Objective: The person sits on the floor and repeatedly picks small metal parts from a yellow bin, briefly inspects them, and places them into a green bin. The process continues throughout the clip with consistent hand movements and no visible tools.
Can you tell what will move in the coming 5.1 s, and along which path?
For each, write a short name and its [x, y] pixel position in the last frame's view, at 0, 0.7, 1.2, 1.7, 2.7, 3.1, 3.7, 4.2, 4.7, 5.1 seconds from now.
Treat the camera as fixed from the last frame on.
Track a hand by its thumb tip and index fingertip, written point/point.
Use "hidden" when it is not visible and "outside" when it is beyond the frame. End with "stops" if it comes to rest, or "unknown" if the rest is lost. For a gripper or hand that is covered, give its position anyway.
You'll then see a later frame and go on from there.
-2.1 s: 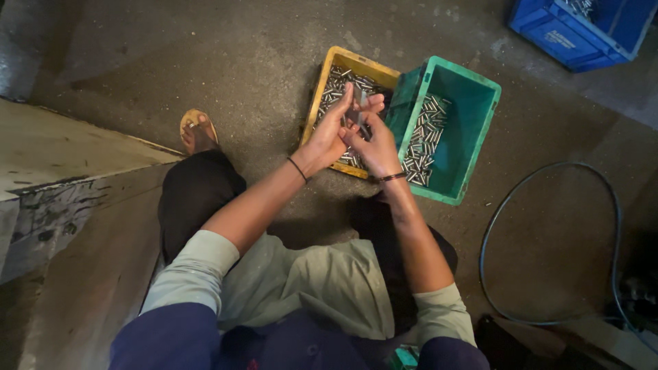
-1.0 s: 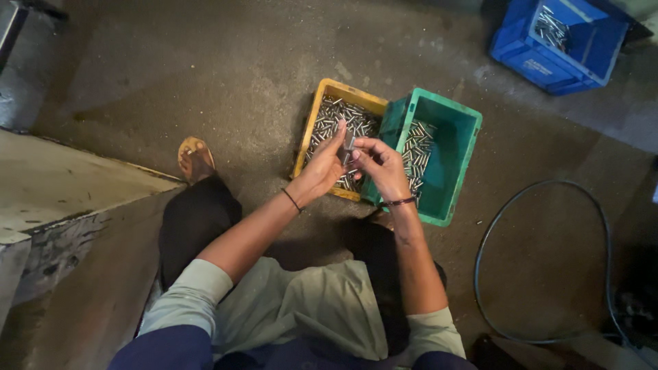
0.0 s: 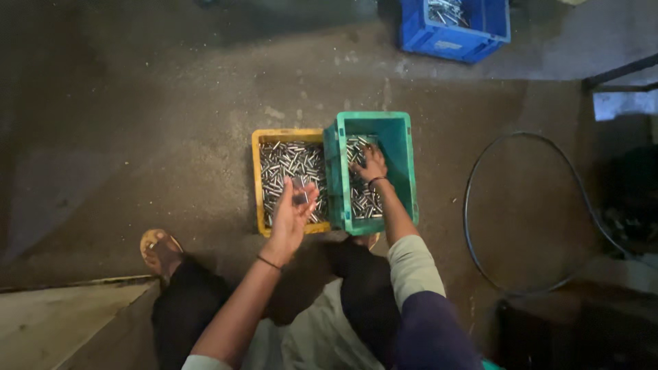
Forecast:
flat slotted metal gauge: [299, 195] [303, 193] [302, 192] [302, 190] [302, 190] [301, 191] [303, 189] [305, 181] [292, 162] [293, 158]
handful of small metal pins: hidden hidden hidden hidden hidden [361, 174] [384, 171] [371, 165] hidden hidden
left hand: [284, 182]/[304, 186] [290, 181]/[308, 188] [289, 178]/[307, 186] [291, 177]/[301, 188] [291, 176]/[306, 185] [291, 176]/[306, 184] [291, 175]/[307, 184] [290, 176]/[309, 182] [284, 167]/[304, 162] [279, 160]/[290, 165]
right hand: [341, 158]/[355, 131] [337, 167]/[353, 142] [335, 169]/[349, 145] [337, 194]/[343, 169] [337, 181]/[337, 167] [344, 166]/[348, 155] [403, 141]/[390, 151] [378, 136]/[369, 152] [284, 205]/[290, 200] [280, 208]/[286, 202]

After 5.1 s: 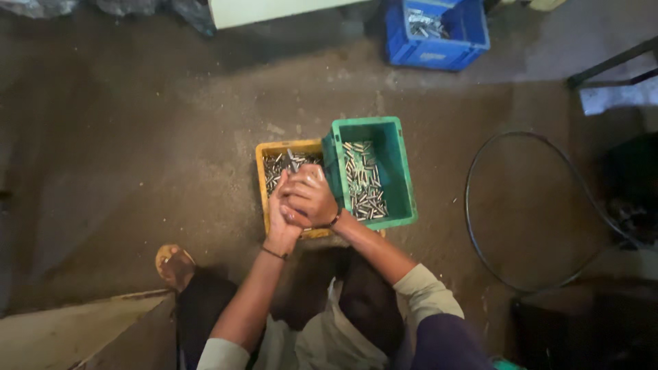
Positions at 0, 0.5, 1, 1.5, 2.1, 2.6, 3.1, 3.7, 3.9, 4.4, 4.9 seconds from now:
flat slotted metal gauge: [293, 164] [291, 174] [289, 184] [282, 186] [278, 192] [279, 190] [281, 190] [279, 186] [286, 188] stops
handful of small metal pins: hidden hidden [288, 202] [285, 210] [281, 212] [282, 213] [284, 214] [280, 213] [284, 216] stops
left hand: [281, 168]/[291, 171] [287, 172]/[301, 168] [278, 174]/[290, 176] [266, 176]/[284, 185] [261, 175]/[279, 184] [264, 176]/[285, 183] [265, 176]/[287, 188] [262, 178]/[279, 185] [268, 180]/[290, 185] stops
right hand: [284, 209]/[289, 203] [290, 179]/[293, 170] [295, 188]/[296, 179] [303, 184]/[295, 177] [308, 181]/[303, 182] [301, 189]/[298, 185] [299, 188]/[294, 183] [285, 203]/[286, 185] [284, 204]/[291, 189] [289, 203]/[300, 192] [298, 188]/[295, 183]

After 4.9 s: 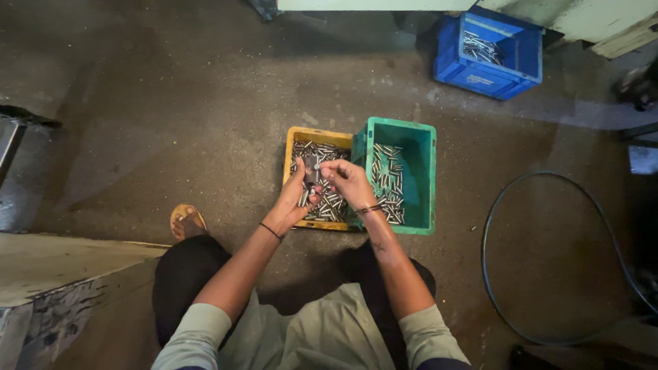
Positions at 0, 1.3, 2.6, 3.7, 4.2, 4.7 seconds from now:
flat slotted metal gauge: [311, 170] [320, 169] [312, 166] [306, 163] [300, 161] [312, 168]
handful of small metal pins: [305, 197] [309, 193] [307, 190] [301, 191] [299, 186] [306, 193]
left hand: [297, 158]/[315, 169] [304, 154]/[322, 169] [295, 152]/[311, 168] [289, 150]/[311, 160] [287, 147]/[299, 161] [300, 153]/[314, 168]
right hand: [323, 173]/[321, 168] [323, 177]/[321, 178] [343, 160]/[337, 164] [324, 173]/[318, 174] [312, 182]/[307, 185] [327, 170]/[321, 168]

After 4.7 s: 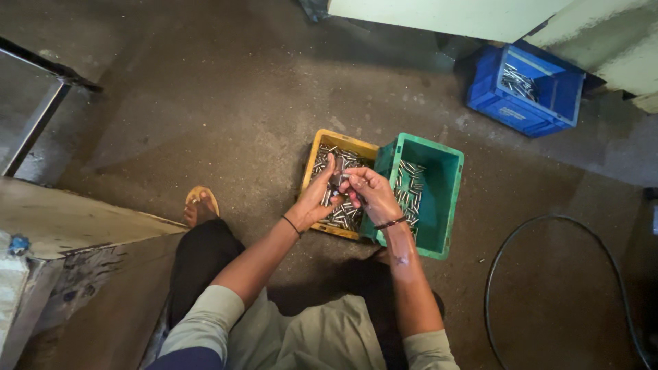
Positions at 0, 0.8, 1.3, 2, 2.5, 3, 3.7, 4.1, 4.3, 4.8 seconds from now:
flat slotted metal gauge: [338, 173] [329, 167] [329, 166] [333, 171] [334, 172] [335, 173] [342, 180] [327, 166] [325, 165] [340, 174]
left hand: [329, 156]/[341, 173] [315, 154]/[331, 163] [318, 151]/[342, 161] [324, 155]/[353, 166] [323, 156]/[353, 164] [325, 158]/[346, 169] [336, 162]/[349, 176] [317, 150]/[338, 156] [313, 151]/[342, 159] [330, 158]/[349, 165]
right hand: [354, 178]/[347, 174] [366, 166]/[360, 173] [355, 174]/[351, 172] [385, 168]/[369, 177] [340, 188]/[345, 183] [364, 175]/[361, 170] [350, 180]/[349, 178] [373, 173]/[367, 170] [342, 197]/[341, 184] [352, 180]/[348, 172]

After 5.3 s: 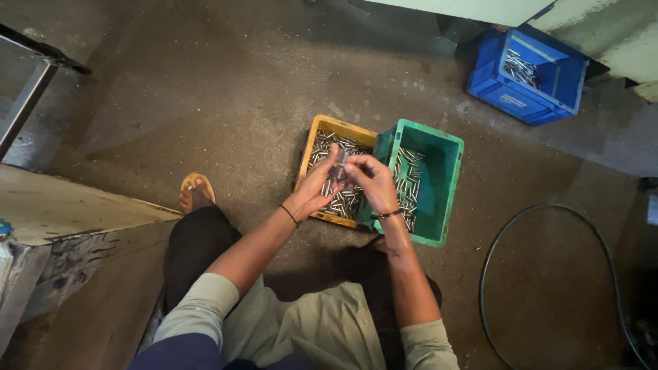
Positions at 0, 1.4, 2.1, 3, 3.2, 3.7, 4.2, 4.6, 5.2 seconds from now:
left hand: [334, 148]/[348, 163] [332, 149]/[356, 162] [327, 142]/[343, 156] [327, 143]/[341, 158] [332, 146]/[355, 157] [325, 142]/[344, 157] [330, 146]/[344, 160] [321, 139]/[351, 149] [323, 139]/[353, 150]
right hand: [349, 167]/[347, 162] [350, 166]/[348, 164] [335, 182]/[341, 166] [378, 156]/[363, 165] [342, 176]/[347, 166] [354, 170]/[352, 163] [349, 167]/[346, 162] [362, 160]/[354, 164] [353, 170]/[350, 167]

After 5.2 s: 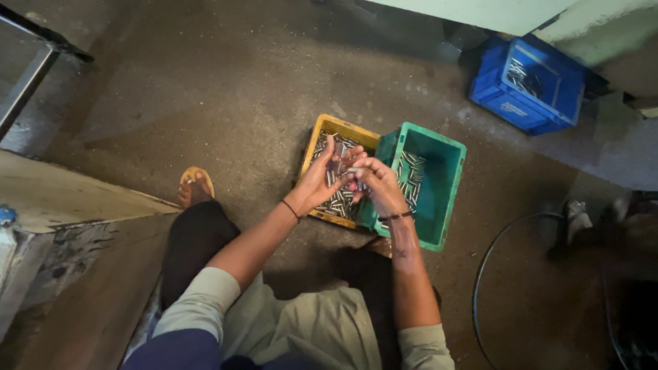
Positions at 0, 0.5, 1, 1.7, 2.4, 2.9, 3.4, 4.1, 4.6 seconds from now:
left hand: [327, 138]/[356, 151] [332, 142]/[359, 155] [328, 141]/[358, 154] [328, 140]/[356, 155] [330, 138]/[353, 150] [331, 132]/[348, 145] [335, 135]/[342, 147] [346, 149]/[352, 154] [347, 150]/[353, 156]
right hand: [356, 171]/[352, 168] [361, 164]/[355, 160] [339, 176]/[340, 178] [371, 159]/[359, 168] [354, 166]/[349, 159] [345, 156]/[341, 151] [415, 138]/[418, 135] [365, 200]/[382, 172] [374, 197]/[376, 178]

